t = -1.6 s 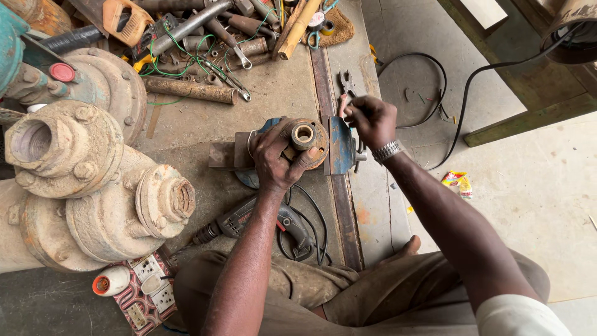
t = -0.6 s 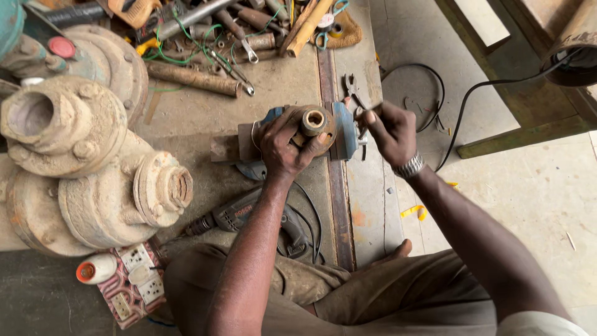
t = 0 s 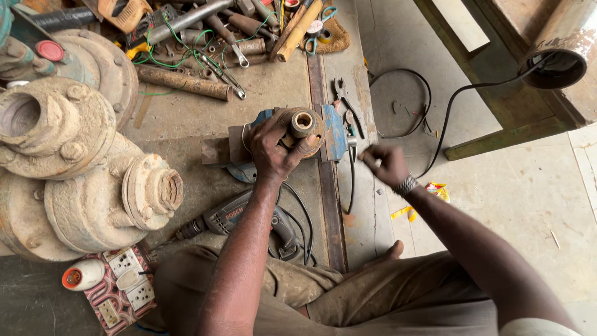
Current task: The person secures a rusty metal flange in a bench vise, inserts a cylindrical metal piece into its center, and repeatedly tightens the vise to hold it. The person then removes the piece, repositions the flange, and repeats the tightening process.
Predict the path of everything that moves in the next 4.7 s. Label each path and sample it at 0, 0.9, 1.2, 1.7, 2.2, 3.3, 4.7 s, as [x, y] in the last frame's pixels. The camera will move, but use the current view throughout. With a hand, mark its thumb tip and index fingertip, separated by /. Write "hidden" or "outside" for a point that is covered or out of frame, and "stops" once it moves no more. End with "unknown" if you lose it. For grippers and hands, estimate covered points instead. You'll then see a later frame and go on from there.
bench vise handle rod: [353, 177] [349, 136] [351, 132] [353, 179] [355, 177] [355, 149] [352, 134]
right hand: [358, 163]/[359, 163] [330, 70]/[323, 85] [337, 68]/[334, 78] [359, 239]/[343, 220] [343, 127]/[350, 133] [356, 162]/[362, 170] [336, 66]/[330, 76]

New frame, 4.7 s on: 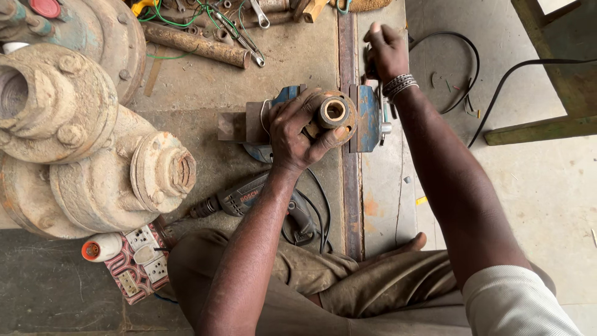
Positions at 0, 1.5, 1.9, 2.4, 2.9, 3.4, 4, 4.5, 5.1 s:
rusty metal flange with cylindrical hub: [333, 118] [334, 118] [337, 117] [341, 108] [341, 103] [334, 107] [327, 104] [327, 104] [325, 109]
bench vise handle rod: [383, 110] [380, 173] [380, 173] [380, 173] [380, 173] [380, 173] [380, 173] [378, 164] [378, 110]
left hand: [345, 130]/[330, 97] [284, 128]/[268, 87] [318, 133]/[299, 87] [334, 146]/[315, 84] [357, 110]/[349, 80] [349, 115]/[342, 88] [342, 115]/[336, 86] [339, 115]/[333, 85] [336, 119]/[332, 90]
right hand: [373, 26]/[364, 39] [340, 98]/[345, 96] [337, 97]/[345, 98] [334, 95]/[343, 94] [400, 83]/[403, 61] [348, 154]/[375, 94] [361, 148]/[375, 96] [371, 102]/[373, 112] [385, 38]/[377, 46]

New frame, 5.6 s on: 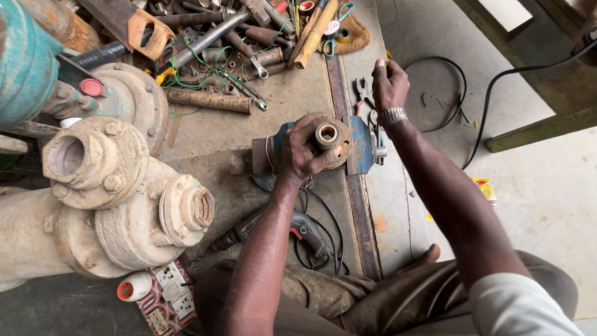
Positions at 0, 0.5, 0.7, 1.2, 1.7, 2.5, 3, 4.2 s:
bench vise handle rod: [380, 133] [383, 182] [385, 185] [382, 165] [382, 135] [384, 181] [380, 175] [389, 168]
right hand: [382, 57]/[376, 73] [387, 234]/[384, 228] [394, 167]/[400, 167] [371, 104]/[371, 115] [384, 79]/[381, 94] [381, 222]/[381, 209] [371, 208]/[374, 201] [399, 202]/[394, 202]

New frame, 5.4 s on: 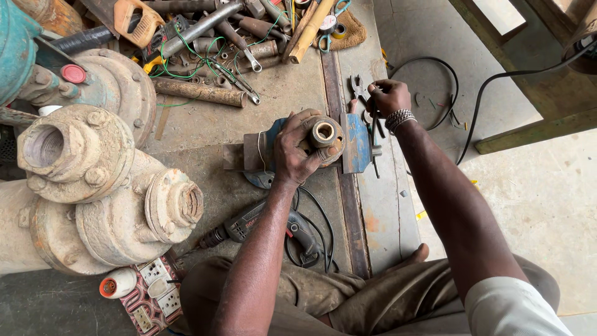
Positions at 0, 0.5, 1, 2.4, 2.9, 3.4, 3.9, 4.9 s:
bench vise handle rod: [374, 145] [381, 177] [380, 192] [380, 192] [380, 156] [376, 170] [377, 174] [381, 179]
right hand: [368, 82]/[369, 86] [385, 215]/[382, 205] [316, 165]/[317, 108] [341, 163]/[339, 109] [349, 186]/[381, 153] [374, 106]/[373, 116] [368, 119]/[372, 131] [393, 231]/[391, 225]

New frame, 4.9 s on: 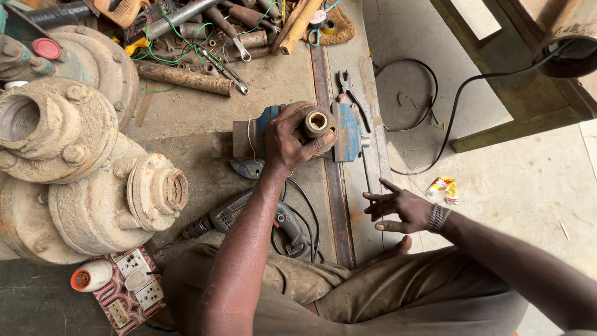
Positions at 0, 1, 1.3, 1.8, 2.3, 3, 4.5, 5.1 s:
bench vise handle rod: [366, 173] [363, 123] [365, 118] [377, 150] hidden hidden [359, 149] [365, 136]
left hand: [333, 135]/[320, 113] [335, 144]/[320, 119] [332, 139]/[317, 114] [333, 135]/[319, 111] [334, 133]/[308, 92] [323, 129]/[312, 99] [293, 113]/[297, 99] [295, 112]/[286, 95]
right hand: [377, 223]/[374, 218] [368, 60]/[368, 71] [370, 53]/[368, 57] [392, 169]/[388, 170] [320, 161]/[320, 97] [326, 150]/[317, 97] [355, 145]/[358, 138] [362, 94]/[358, 90]

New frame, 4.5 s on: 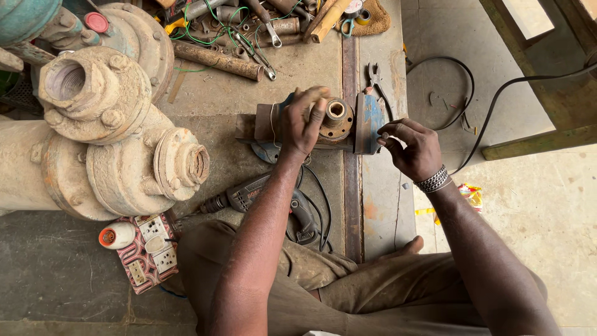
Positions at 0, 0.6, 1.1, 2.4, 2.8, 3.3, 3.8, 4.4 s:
rusty metal flange with cylindrical hub: [334, 119] [335, 119] [335, 119] [336, 124] [337, 128] [338, 128] [338, 131] [341, 136]
bench vise handle rod: [382, 144] [391, 132] [395, 128] hidden hidden hidden hidden hidden
left hand: [318, 101]/[324, 88] [321, 102]/[313, 84] [315, 112]/[317, 99] [338, 133]/[341, 105] [330, 139]/[341, 110] [346, 141]/[341, 105] [355, 153]/[342, 112] [346, 157]/[345, 118]
right hand: [378, 140]/[382, 132] [391, 87]/[387, 83] [370, 81]/[378, 64] [352, 174]/[361, 117] [351, 177]/[358, 123] [348, 167]/[372, 115] [354, 169]/[375, 116] [352, 168]/[367, 120]

